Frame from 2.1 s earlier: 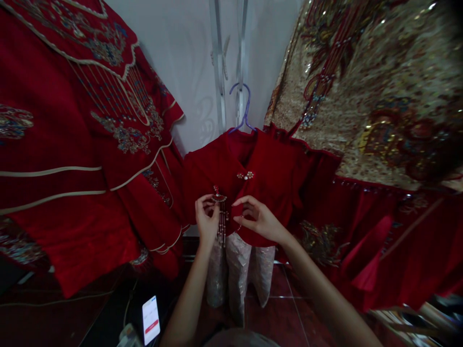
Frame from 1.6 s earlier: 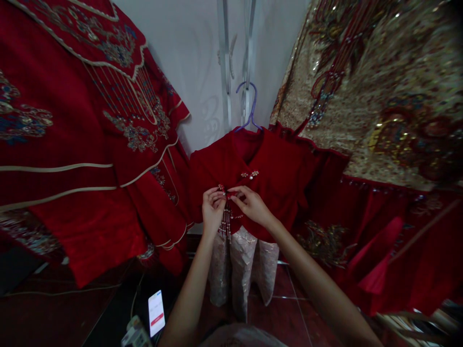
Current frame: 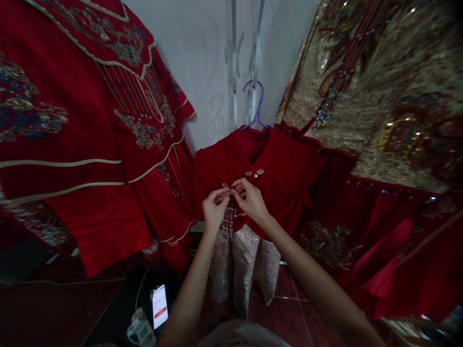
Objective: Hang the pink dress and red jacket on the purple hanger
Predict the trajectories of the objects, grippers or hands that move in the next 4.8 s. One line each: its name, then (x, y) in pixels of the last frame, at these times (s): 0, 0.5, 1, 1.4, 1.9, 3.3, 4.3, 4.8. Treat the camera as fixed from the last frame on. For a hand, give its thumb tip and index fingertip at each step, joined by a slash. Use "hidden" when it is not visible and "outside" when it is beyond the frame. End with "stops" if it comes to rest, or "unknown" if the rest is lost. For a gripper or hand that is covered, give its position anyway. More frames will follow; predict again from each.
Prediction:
left hand: (229, 195)/(228, 189) (228, 212)/(228, 207) (238, 221)/(234, 213) (239, 220)/(237, 215) (238, 221)/(239, 216) (243, 227)/(240, 227) (230, 197)/(229, 192) (228, 192)/(229, 191)
right hand: (235, 191)/(233, 187) (251, 206)/(248, 201) (245, 215)/(247, 215) (244, 215)/(247, 216) (245, 213)/(246, 212) (247, 225)/(249, 223) (257, 224)/(257, 222) (252, 228)/(251, 226)

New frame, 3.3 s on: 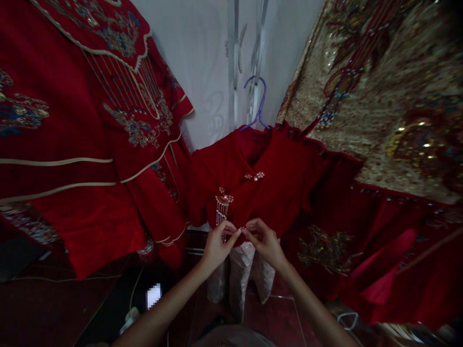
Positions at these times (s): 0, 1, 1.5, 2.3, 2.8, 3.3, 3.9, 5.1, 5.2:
red short-sleeved jacket: (250, 185) (250, 188) (251, 186) (258, 190) (253, 190) (251, 163) (199, 182) (200, 199) (198, 196)
pink sleeveless dress: (241, 272) (241, 272) (241, 272) (241, 272) (241, 272) (241, 272) (241, 272) (263, 245) (260, 244)
left hand: (240, 232)/(238, 232) (227, 200)/(227, 195) (226, 195)/(226, 193) (258, 182)/(257, 178) (253, 175)/(253, 175) (210, 170)/(209, 157) (186, 148)/(187, 145) (207, 150)/(208, 147) (200, 145)/(197, 143)
right hand: (245, 230)/(246, 227) (255, 230)/(255, 228) (250, 235)/(249, 232) (274, 250)/(271, 247) (265, 213)/(262, 212) (248, 178)/(275, 161) unknown

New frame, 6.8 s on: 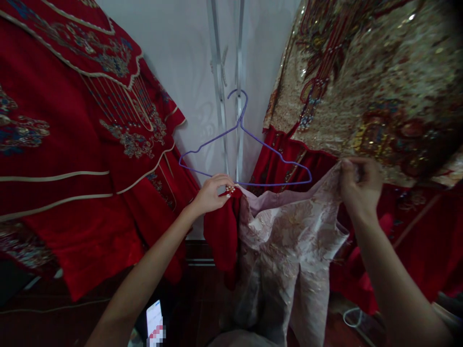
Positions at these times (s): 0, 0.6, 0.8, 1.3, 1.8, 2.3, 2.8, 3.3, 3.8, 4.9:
red short-sleeved jacket: (223, 231) (227, 246) (227, 243) (170, 236) (161, 232) (173, 236) (173, 236) (174, 236) (173, 237) (177, 213)
pink sleeveless dress: (286, 255) (278, 254) (276, 253) (244, 247) (232, 246) (237, 245) (241, 245) (240, 245) (239, 247) (243, 238)
left hand: (228, 193)/(234, 193) (238, 197)/(244, 196) (237, 193)/(244, 192) (166, 179)/(164, 179) (160, 169)/(158, 171) (162, 172)/(159, 174) (165, 173)/(162, 175) (163, 175)/(160, 179) (165, 171)/(163, 173) (187, 144)/(186, 148)
right hand: (345, 164)/(343, 163) (301, 151)/(299, 152) (288, 150)/(285, 151) (288, 147)/(292, 153) (288, 148)/(293, 154) (290, 147)/(296, 152) (290, 147)/(296, 152) (288, 147)/(294, 153) (290, 146)/(298, 152) (281, 146)/(288, 156)

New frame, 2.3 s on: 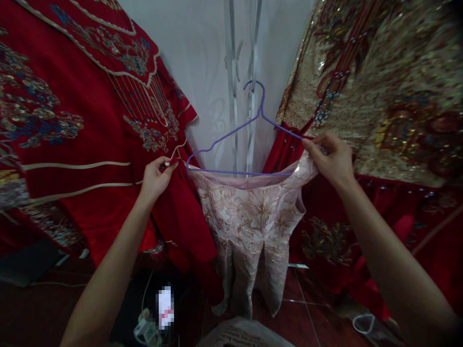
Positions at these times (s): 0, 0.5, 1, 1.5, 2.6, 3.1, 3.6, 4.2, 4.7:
red short-sleeved jacket: (187, 224) (187, 224) (188, 223) (187, 225) (191, 203) (202, 173) (200, 169) (241, 167) (250, 163)
pink sleeveless dress: (247, 236) (251, 237) (250, 237) (248, 239) (252, 231) (253, 231) (249, 230) (256, 225) (259, 221)
left hand: (178, 164)/(175, 166) (180, 165)/(177, 167) (179, 167)/(176, 170) (181, 163)/(179, 165) (201, 138)/(200, 142) (203, 130)/(205, 133) (203, 129)/(205, 133) (217, 147)/(210, 154) (220, 149)/(214, 155)
right hand: (305, 142)/(311, 147) (305, 142)/(311, 147) (303, 142)/(309, 148) (304, 141)/(312, 147) (295, 141)/(302, 151) (272, 162)/(271, 171) (245, 170)/(242, 175) (302, 164)/(309, 164) unknown

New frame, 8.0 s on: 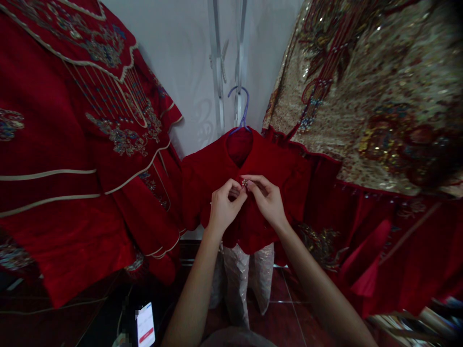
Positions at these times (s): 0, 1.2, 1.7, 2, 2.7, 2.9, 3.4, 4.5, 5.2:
left hand: (245, 191)/(244, 194) (244, 186)/(246, 185) (224, 195)/(230, 188) (241, 215)/(239, 201) (217, 210)/(211, 200) (219, 209)/(215, 200) (220, 206)/(218, 198) (222, 205)/(218, 198) (223, 207)/(222, 201)
right hand: (248, 182)/(242, 177) (246, 190)/(245, 174) (265, 213)/(268, 206) (262, 233)/(266, 222) (231, 207)/(230, 199) (225, 208)/(226, 199) (224, 205)/(225, 198) (227, 206)/(227, 198) (228, 206)/(227, 198)

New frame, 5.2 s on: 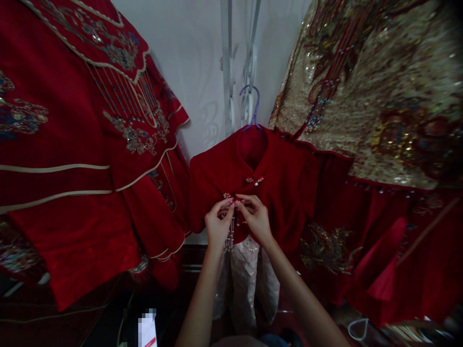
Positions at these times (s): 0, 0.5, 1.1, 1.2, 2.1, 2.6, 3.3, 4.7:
left hand: (234, 205)/(232, 198) (233, 208)/(232, 201) (234, 207)/(234, 201) (235, 207)/(234, 201) (230, 204)/(231, 199) (229, 210)/(226, 202) (238, 232)/(233, 223) (241, 230)/(238, 225)
right hand: (239, 202)/(237, 195) (239, 208)/(238, 200) (242, 208)/(240, 200) (242, 207)/(239, 200) (236, 200)/(233, 195) (248, 208)/(242, 203) (247, 223)/(249, 217) (246, 226)/(247, 219)

